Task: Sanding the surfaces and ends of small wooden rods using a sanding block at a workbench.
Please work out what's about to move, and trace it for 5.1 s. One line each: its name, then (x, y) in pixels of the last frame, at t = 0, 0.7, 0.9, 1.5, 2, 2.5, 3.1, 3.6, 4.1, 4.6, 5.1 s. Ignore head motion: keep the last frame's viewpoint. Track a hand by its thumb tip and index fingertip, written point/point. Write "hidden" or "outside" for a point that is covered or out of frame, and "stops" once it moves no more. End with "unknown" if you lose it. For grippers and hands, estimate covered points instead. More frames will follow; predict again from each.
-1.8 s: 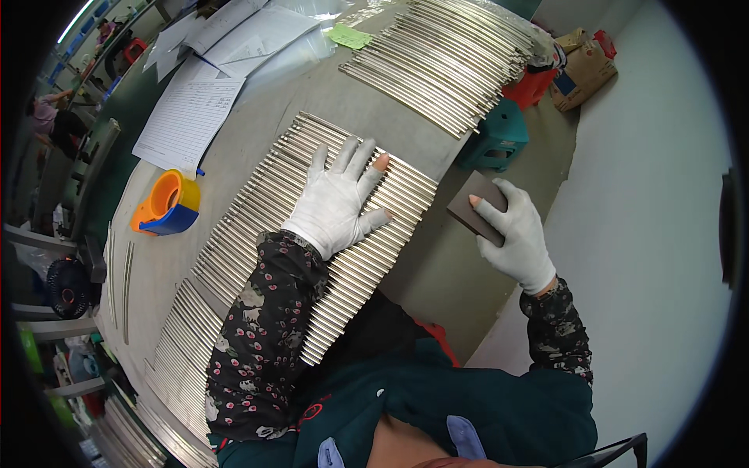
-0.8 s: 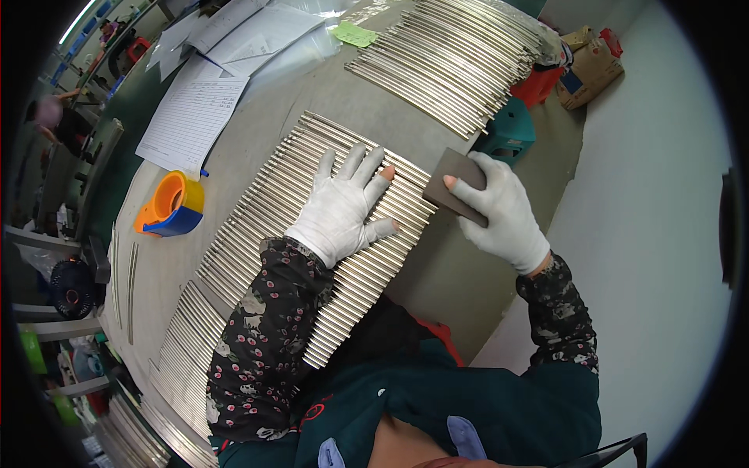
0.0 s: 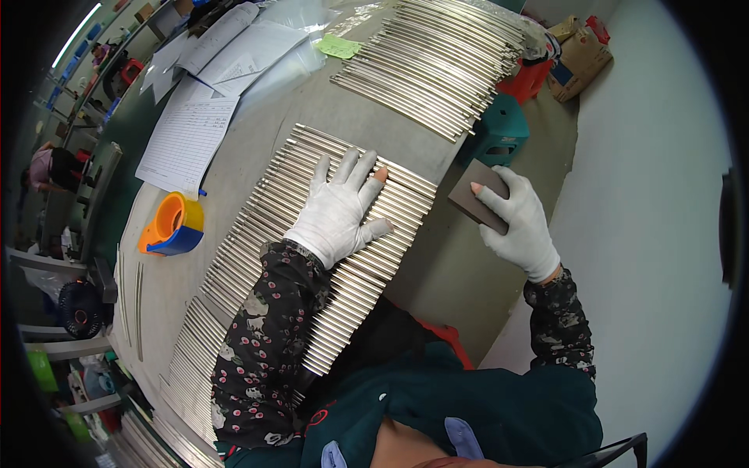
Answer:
dark brown sanding block: (480, 195) (467, 185) (477, 189) (494, 213) (488, 212) (434, 169) (450, 176) (489, 189) (453, 173) (462, 203) (467, 194)
left hand: (395, 227)/(379, 167) (399, 221)/(384, 161) (395, 216)/(385, 161) (334, 155)/(309, 119) (312, 166)/(296, 131) (367, 193)/(355, 145) (369, 196)/(354, 147) (373, 188)/(359, 140) (372, 184)/(359, 137) (367, 186)/(355, 139) (365, 192)/(352, 142)
right hand: (485, 224)/(476, 187) (476, 216)/(463, 178) (483, 216)/(475, 177) (500, 238)/(494, 201) (493, 238)/(489, 202) (442, 196)/(429, 158) (453, 199)/(437, 166) (496, 214)/(486, 179) (465, 201)/(450, 165) (472, 232)/(462, 198) (474, 224)/(465, 186)

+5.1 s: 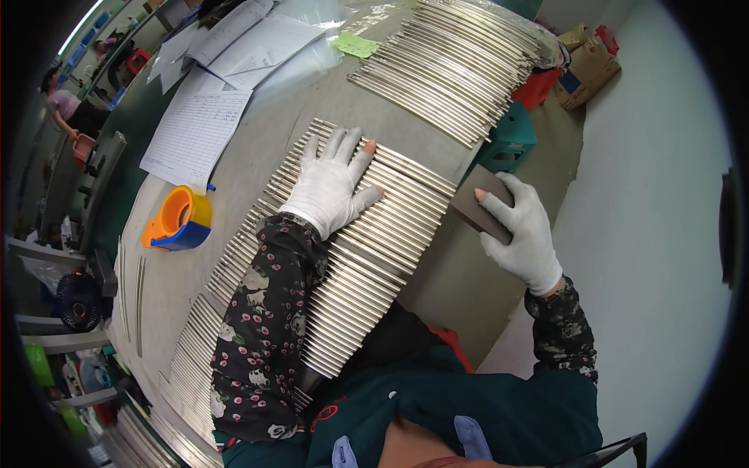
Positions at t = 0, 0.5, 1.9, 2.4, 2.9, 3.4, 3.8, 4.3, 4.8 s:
dark brown sanding block: (482, 202) (469, 196) (483, 188) (452, 174) (506, 196) (443, 166) (463, 171) (493, 212) (495, 236)
right hand: (486, 232)/(481, 194) (474, 221)/(461, 188) (485, 215)/(480, 179) (470, 204)/(456, 172) (512, 222)/(507, 188) (459, 196)/(447, 162) (473, 196)/(460, 162) (502, 240)/(494, 207) (500, 258)/(495, 224)

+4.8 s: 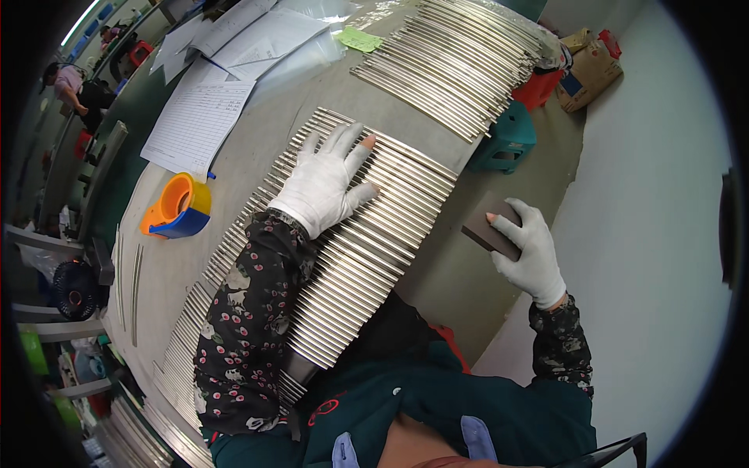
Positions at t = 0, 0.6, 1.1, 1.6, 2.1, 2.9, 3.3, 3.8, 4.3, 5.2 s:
dark brown sanding block: (493, 230) (483, 223) (450, 201) (432, 189) (445, 195) (491, 220) (421, 176) (490, 224) (415, 167) (431, 170)
right hand: (497, 253)/(493, 218) (488, 252)/(484, 215) (452, 225)/(440, 187) (449, 223)/(434, 186) (453, 220)/(441, 185) (493, 246)/(488, 210) (436, 210)/(423, 173) (497, 247)/(491, 214) (434, 201)/(421, 164) (443, 198)/(430, 165)

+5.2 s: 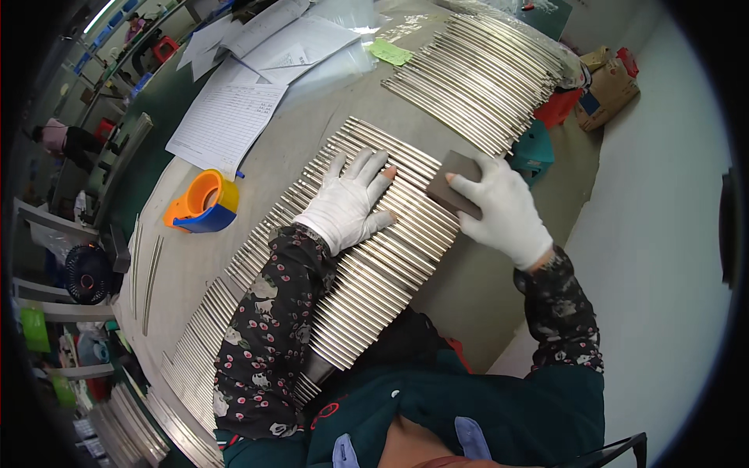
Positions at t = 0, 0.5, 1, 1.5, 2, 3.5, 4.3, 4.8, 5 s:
dark brown sanding block: (456, 184) (475, 249) (486, 256) (472, 267) (477, 269) (437, 303) (380, 275) (440, 315) (432, 311)
row of shiny thin rods: (355, 238) (353, 238) (353, 239) (353, 239) (353, 241) (346, 243) (342, 246) (348, 240) (349, 238)
left hand: (390, 218)/(388, 168) (395, 205)/(392, 152) (361, 240)/(358, 185) (366, 233)/(360, 180) (364, 235)/(359, 184) (320, 297)/(313, 241) (322, 306)/(315, 247) (321, 291)/(315, 240) (324, 291)/(316, 235)
right hand: (467, 211)/(457, 179) (482, 277)/(476, 242) (491, 284)/(487, 249) (477, 296)/(471, 261) (474, 302)/(470, 266) (440, 326)/(433, 294) (396, 308)/(377, 275) (444, 342)/(436, 311) (436, 338)/(429, 308)

